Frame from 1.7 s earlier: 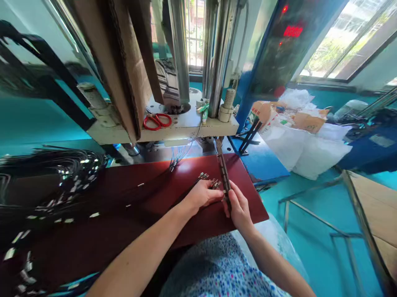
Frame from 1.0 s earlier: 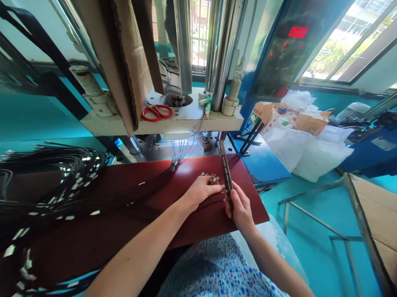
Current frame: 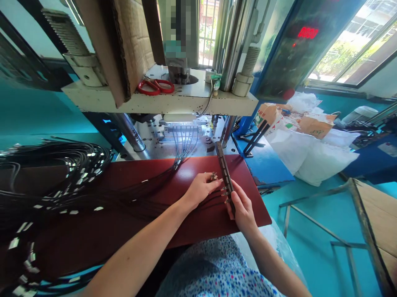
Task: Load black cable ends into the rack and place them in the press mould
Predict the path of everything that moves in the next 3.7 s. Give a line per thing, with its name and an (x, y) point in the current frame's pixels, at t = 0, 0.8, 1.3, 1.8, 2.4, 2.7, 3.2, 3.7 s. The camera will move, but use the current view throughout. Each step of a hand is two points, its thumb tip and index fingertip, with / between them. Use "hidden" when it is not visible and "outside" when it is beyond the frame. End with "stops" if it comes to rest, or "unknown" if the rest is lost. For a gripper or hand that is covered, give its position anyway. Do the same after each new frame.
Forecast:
bunch of black cables with metal plugs: (174, 205) (172, 205) (196, 206) (196, 206) (197, 206) (196, 206) (191, 204) (192, 206)
left hand: (224, 180)/(216, 187) (224, 180)/(216, 187) (209, 166)/(205, 171) (218, 176)/(213, 180) (213, 168)/(209, 175) (214, 169)/(210, 175) (193, 152)/(195, 161) (209, 166)/(205, 174)

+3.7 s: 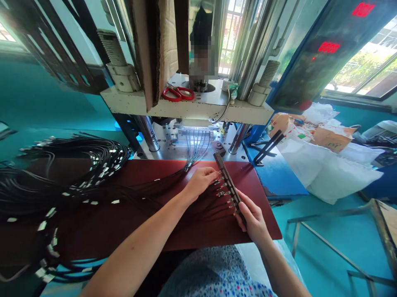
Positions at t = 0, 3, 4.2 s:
long metal rack bar: (230, 186) (237, 200) (237, 200)
long metal rack bar: (196, 133) hidden (251, 185)
bunch of black cables with moulded plugs: (174, 177) (196, 171) (227, 198)
left hand: (220, 172)/(216, 179) (203, 153)/(212, 155) (246, 201)/(244, 211)

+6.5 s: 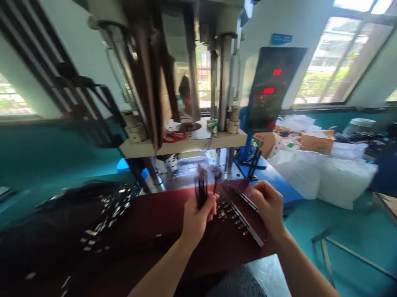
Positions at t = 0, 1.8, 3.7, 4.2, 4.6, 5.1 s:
bunch of black cables with metal plugs: (208, 239) (181, 252) (149, 208) (151, 210) (147, 212) (162, 204)
long metal rack bar: (242, 196) (236, 188) (236, 188) (236, 188) (236, 188) hidden
bunch of black cables with moulded plugs: (201, 200) outside hidden hidden hidden hidden
left hand: (213, 192)/(214, 199) (21, 243)/(30, 241) (170, 182)/(176, 180) (173, 179)/(179, 178) (171, 182)/(177, 182) (194, 176)/(191, 172)
right hand: (251, 189)/(252, 197) (199, 241)/(189, 225) unknown

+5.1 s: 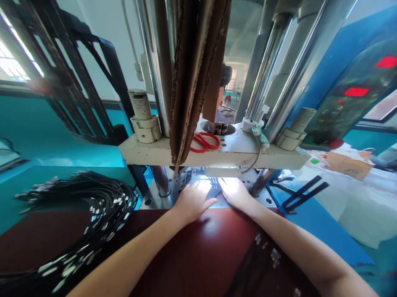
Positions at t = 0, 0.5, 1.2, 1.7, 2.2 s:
bunch of black cables with metal plugs: (164, 218) (185, 213) (184, 213) (180, 215) (180, 215)
left hand: (215, 200)/(209, 191) (204, 191)/(209, 181) (211, 186)/(211, 177) unknown

